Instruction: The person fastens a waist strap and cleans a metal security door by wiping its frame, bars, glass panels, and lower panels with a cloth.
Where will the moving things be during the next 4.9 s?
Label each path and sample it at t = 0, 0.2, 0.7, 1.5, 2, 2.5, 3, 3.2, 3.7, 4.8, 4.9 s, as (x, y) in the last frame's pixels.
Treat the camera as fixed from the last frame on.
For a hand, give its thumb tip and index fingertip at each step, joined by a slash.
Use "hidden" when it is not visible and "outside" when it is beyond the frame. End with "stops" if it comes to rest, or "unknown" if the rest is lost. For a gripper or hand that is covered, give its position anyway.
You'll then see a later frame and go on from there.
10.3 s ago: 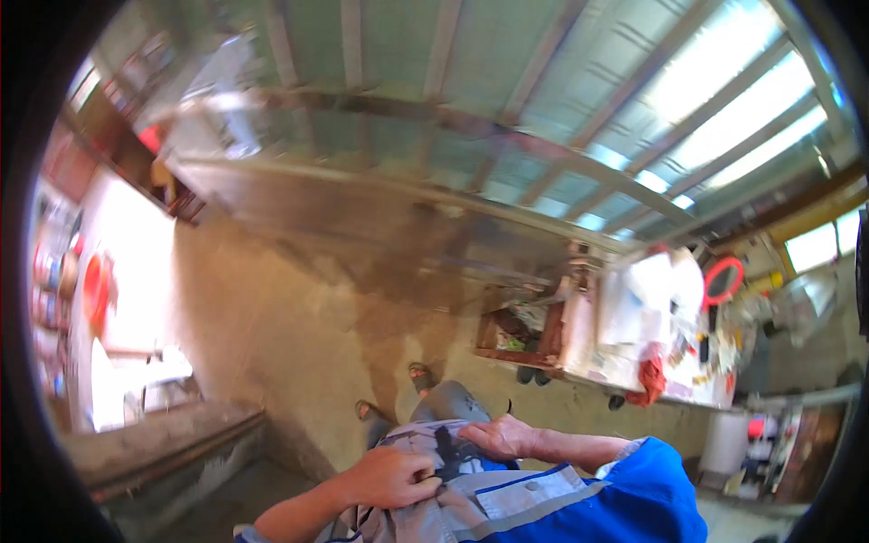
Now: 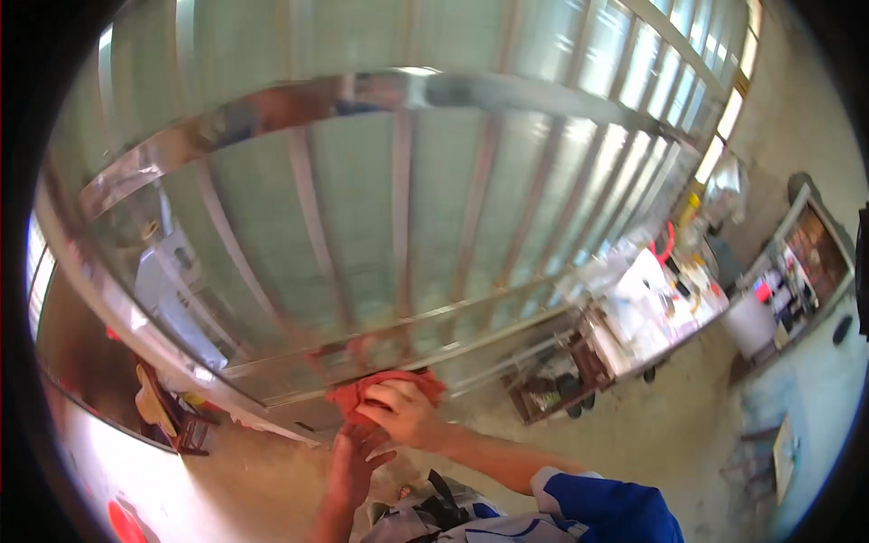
red cloth: (384, 392) (380, 432) (434, 464) (396, 509) outside outside outside (351, 531) hidden hidden outside
steel security door with bars and glass: (434, 231) (434, 231) (434, 231) (468, 272) (611, 438) outside (612, 533) (582, 492) (649, 393) (601, 419) (601, 419)
left hand: (351, 438)/(369, 426) (369, 443)/(382, 434) (398, 483)/(403, 467) (365, 521)/(371, 515) outside/(372, 541) outside (340, 542)/(351, 538) (343, 529)/(357, 526) (365, 522)/(380, 515) outside outside
right hand: (380, 419)/(365, 401) (409, 457)/(396, 440) (581, 367)/(586, 360) (615, 412)/(620, 410) (590, 533)/(598, 530) outside outside outside outside outside outside

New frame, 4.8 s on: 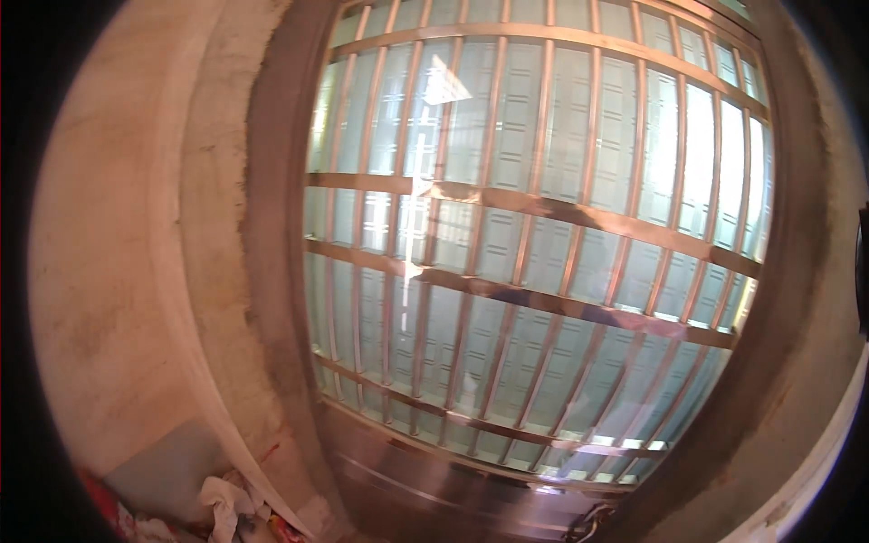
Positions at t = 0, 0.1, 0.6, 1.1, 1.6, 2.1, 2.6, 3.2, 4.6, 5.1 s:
red cloth: hidden (481, 538) (556, 77) (344, 288) (341, 366) (322, 108) (317, 330) (320, 369) outside (699, 8)
left hand: outside outside outside outside outside (320, 542)/(328, 542) outside (297, 526)/(300, 518) (231, 410)/(210, 385) unknown
right hand: outside outside/(497, 529) (572, 68)/(567, 38) (331, 310)/(312, 291) (331, 368)/(326, 359) (322, 104)/(319, 95) (300, 353)/(299, 343) (312, 376)/(310, 367) outside (710, 10)/(717, 13)

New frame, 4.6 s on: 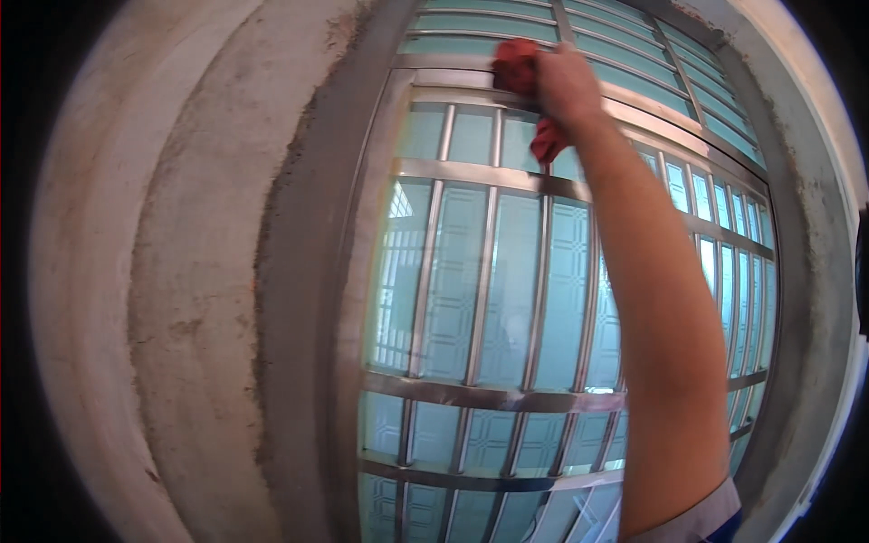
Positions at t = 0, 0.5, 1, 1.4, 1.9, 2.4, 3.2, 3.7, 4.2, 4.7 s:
red cloth: (524, 81) (728, 168) (594, 98) (429, 93) (385, 356) outside (661, 277) outside outside (658, 435)
right hand: (547, 75)/(546, 76) (739, 173)/(740, 172) (563, 82)/(555, 62) (393, 98)/(391, 85) (344, 357)/(324, 319) outside (634, 227)/(629, 212) outside outside (665, 385)/(665, 364)

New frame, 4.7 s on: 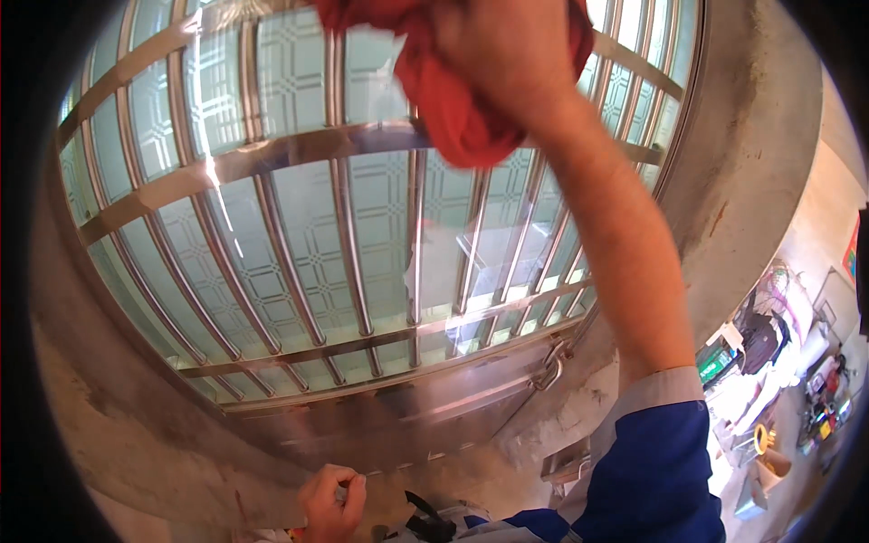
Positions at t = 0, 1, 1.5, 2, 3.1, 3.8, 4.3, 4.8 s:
red cloth: (455, 75) (493, 371) (576, 336) (444, 382) (304, 420) (544, 354) (381, 479) (447, 469)
left hand: (361, 480)/(355, 478) (407, 473)/(399, 475) (399, 484)/(394, 487) (364, 504)/(357, 504) (355, 534)/(354, 534) (396, 513)/(391, 513) (371, 479)/(376, 465) (434, 483)/(432, 457)
right hand: outside (494, 378)/(501, 353) (585, 327)/(597, 311) (437, 385)/(443, 373) (323, 423)/(327, 406) (559, 339)/(563, 330) (395, 482)/(392, 467) (449, 474)/(444, 458)

